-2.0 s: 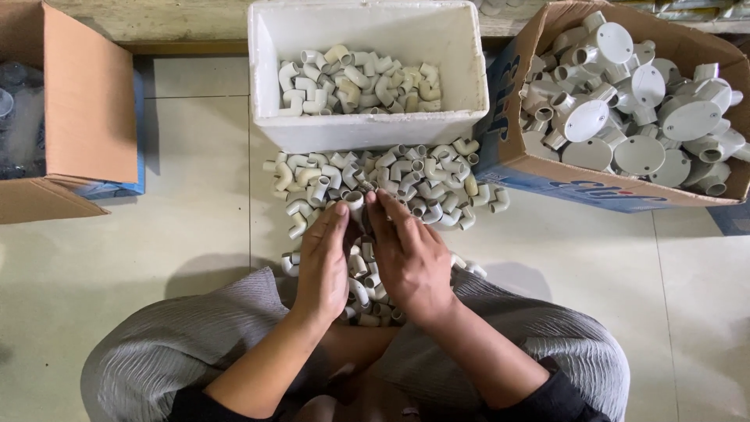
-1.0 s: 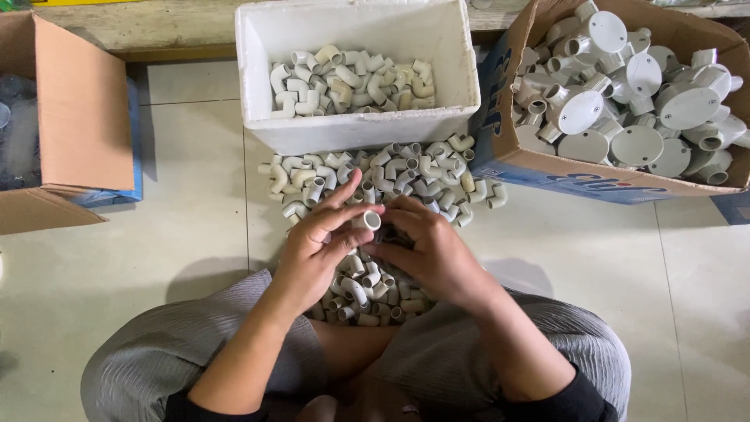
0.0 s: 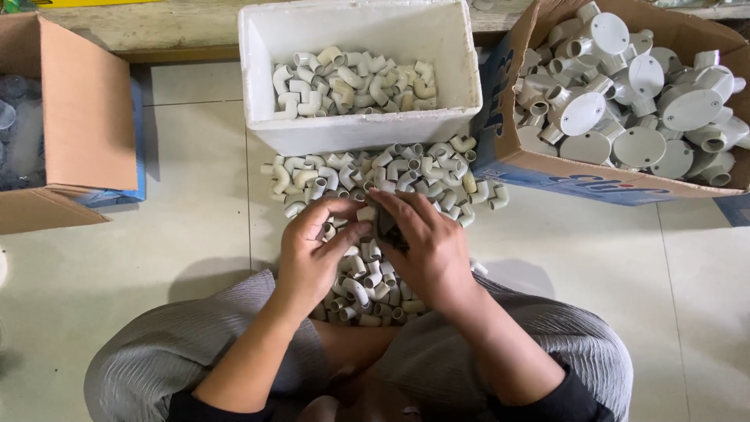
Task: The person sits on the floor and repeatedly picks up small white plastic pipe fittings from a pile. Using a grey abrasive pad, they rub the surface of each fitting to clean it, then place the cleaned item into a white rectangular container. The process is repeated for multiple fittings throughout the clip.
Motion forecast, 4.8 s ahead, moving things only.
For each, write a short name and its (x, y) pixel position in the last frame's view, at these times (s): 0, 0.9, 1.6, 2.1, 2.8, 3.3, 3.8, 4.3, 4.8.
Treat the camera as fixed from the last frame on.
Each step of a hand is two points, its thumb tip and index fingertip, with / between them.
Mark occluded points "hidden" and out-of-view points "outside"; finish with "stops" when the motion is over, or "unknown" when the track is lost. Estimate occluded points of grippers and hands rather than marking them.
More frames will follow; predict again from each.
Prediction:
grey abrasive pad: (391, 230) (429, 194) (344, 201) (402, 208) (401, 233) (402, 224) (446, 186) (423, 190) (428, 184)
left hand: (373, 226)/(364, 210) (427, 206)/(413, 211) (372, 216)/(314, 196) (388, 220)/(367, 200) (385, 212)/(369, 208) (377, 204)/(369, 205) (384, 186)/(378, 189) (402, 261)/(398, 236) (381, 215)/(381, 225)
right hand: (379, 236)/(375, 192) (438, 182)/(438, 157) (430, 192)/(406, 185) (394, 215)/(411, 170) (393, 209)/(390, 210) (394, 207)/(391, 200) (450, 170)/(442, 160) (408, 194)/(409, 170) (401, 182)/(411, 171)

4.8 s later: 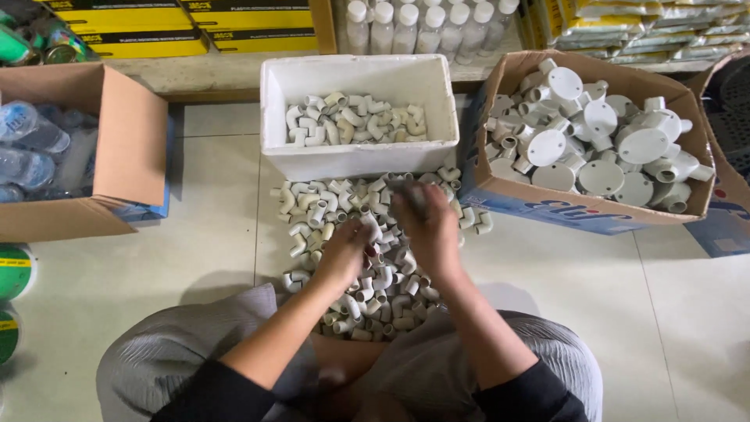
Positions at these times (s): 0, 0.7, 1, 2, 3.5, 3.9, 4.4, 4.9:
grey abrasive pad: (409, 197) (347, 221) (344, 226) hidden (372, 219) (384, 226) (363, 217) (371, 217)
white plastic elbow fitting: (369, 226) (342, 230) (350, 208) (351, 217) (342, 234) (321, 212) (334, 210) (349, 208)
left hand: (371, 228)/(373, 239) (336, 211)/(359, 216) (339, 205)/(362, 211) (339, 215)/(348, 219) (361, 231)/(350, 222) (334, 206)/(332, 206) (356, 216)/(362, 211) (346, 214)/(350, 213)
right hand: (385, 194)/(395, 187) (363, 238)/(343, 207) (361, 245)/(340, 220) (357, 238)/(360, 201) (370, 225)/(380, 183) (386, 215)/(387, 207) (365, 232)/(362, 201) (372, 227)/(369, 218)

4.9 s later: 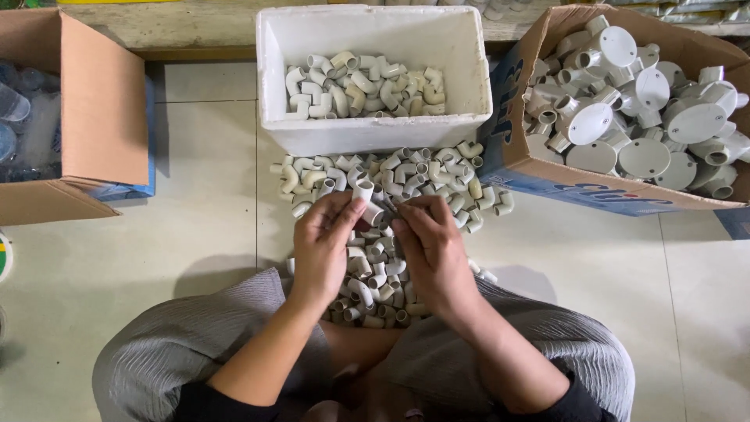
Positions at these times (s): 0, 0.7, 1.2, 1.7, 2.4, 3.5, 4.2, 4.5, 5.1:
grey abrasive pad: (394, 211) (407, 227) (396, 208) (397, 213) (394, 214) (402, 245) (400, 209) (430, 201) (383, 211)
white plastic elbow fitting: (367, 200) (378, 201) (378, 202) (380, 209) (378, 204) (372, 202) (370, 198) (339, 79) hidden
left hand: (364, 208)/(368, 205) (372, 216)/(377, 203) (381, 216)/(384, 204) (390, 219)/(386, 211) (372, 207)/(379, 201) (371, 211)/(367, 185) (376, 211)/(369, 193) (341, 102)/(325, 50) (374, 231)/(367, 213)
right hand: (396, 223)/(391, 211) (395, 227)/(399, 213) (397, 224)/(396, 191) (399, 216)/(387, 189) (391, 223)/(388, 196) (406, 232)/(395, 228) (398, 216)/(392, 192) (442, 181)/(430, 176) (406, 198)/(400, 192)

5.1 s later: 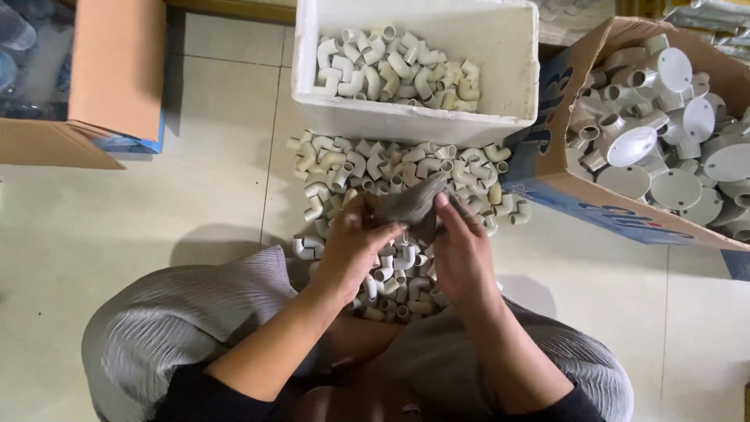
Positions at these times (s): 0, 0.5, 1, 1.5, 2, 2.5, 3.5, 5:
grey abrasive pad: (411, 206) (464, 200) (460, 195) (418, 215) (411, 214) (379, 250) (428, 220) (447, 223)
white plastic elbow fitting: hidden hidden (375, 190) (391, 229) (398, 229) (382, 204) (397, 223) (402, 211)
left hand: (401, 227)/(394, 206) (396, 204)/(382, 188) (378, 205)/(368, 201) (397, 230)/(409, 228) (389, 227)/(406, 211) (358, 206)/(370, 209) (377, 211)/(392, 215) (399, 219)/(402, 200)
right hand: (438, 197)/(430, 190) (473, 178)/(467, 187) (452, 184)/(450, 187) (411, 227)/(394, 197) (421, 218)/(412, 211) (387, 262)/(380, 252) (410, 241)/(405, 213) (417, 222)/(443, 223)

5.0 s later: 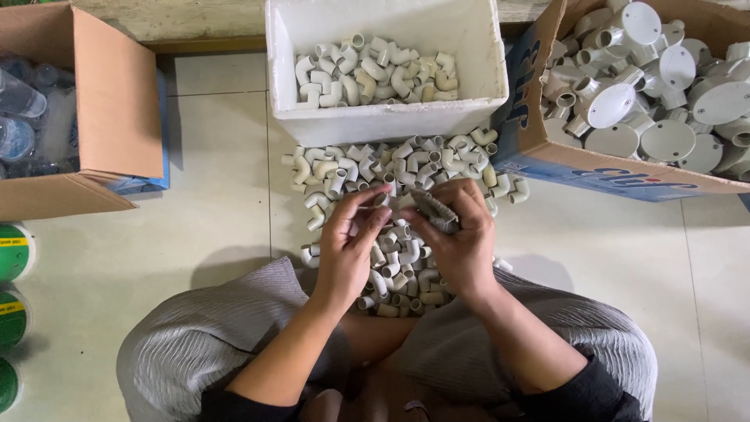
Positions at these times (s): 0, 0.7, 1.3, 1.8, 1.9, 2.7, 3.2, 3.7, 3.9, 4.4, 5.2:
grey abrasive pad: (431, 209) (433, 208) (418, 190) (413, 215) (414, 211) (417, 203) (421, 211) (461, 180) (463, 174) (450, 176) (396, 198)
white plastic elbow fitting: (388, 204) (393, 214) (384, 213) (373, 207) (371, 209) (389, 197) (409, 211) hidden hidden hidden hidden
yellowed plastic elbow fitting: hidden hidden hidden hidden hidden hidden hidden hidden hidden (389, 190) (373, 187)
left hand: (385, 212)/(386, 193) (398, 222)/(394, 209) (354, 200)/(376, 223) (348, 193)/(373, 220) (347, 198)/(372, 224) (380, 222)/(384, 209) (395, 227)/(403, 213) (378, 86)/(379, 41) (386, 168)/(370, 171) (392, 200)/(374, 204) (364, 188)/(376, 194)
right hand: (402, 212)/(428, 209) (400, 207)/(415, 202) (419, 200)/(413, 189) (398, 224)/(392, 222) (407, 222)/(391, 221) (419, 210)/(401, 203) (425, 193)/(411, 197) (476, 158)/(460, 160) (475, 150)/(461, 148) (453, 164)/(441, 166) (394, 204)/(378, 196)

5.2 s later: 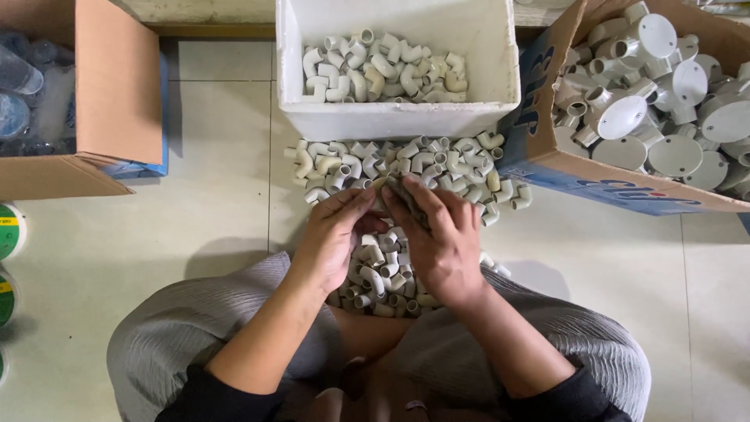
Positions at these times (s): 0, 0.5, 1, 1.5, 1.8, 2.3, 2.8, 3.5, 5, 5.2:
grey abrasive pad: (404, 199) (426, 185) (441, 213) (443, 215) (444, 200) (411, 208) (376, 225) (428, 218) (431, 248) (446, 197)
yellowed plastic elbow fitting: (381, 186) (392, 190) (415, 212) (423, 225) (420, 216) (394, 192) (378, 190) (401, 205) (408, 207) (396, 196)
left hand: (373, 187)/(384, 194) (389, 203)/(391, 205) (403, 217)/(403, 197) (423, 233)/(414, 211) (426, 229)/(424, 217) (398, 208)/(392, 195) (368, 183)/(371, 195) (416, 218)/(402, 198) (402, 205)/(389, 191) (378, 190)/(373, 199)
right hand: (402, 205)/(387, 196) (428, 201)/(418, 174) (431, 199)/(424, 189) (428, 193)/(434, 200) (441, 191)/(434, 186) (407, 210)/(401, 191) (389, 240)/(386, 230) (413, 219)/(416, 194) (424, 195)/(415, 237) (462, 191)/(438, 186)

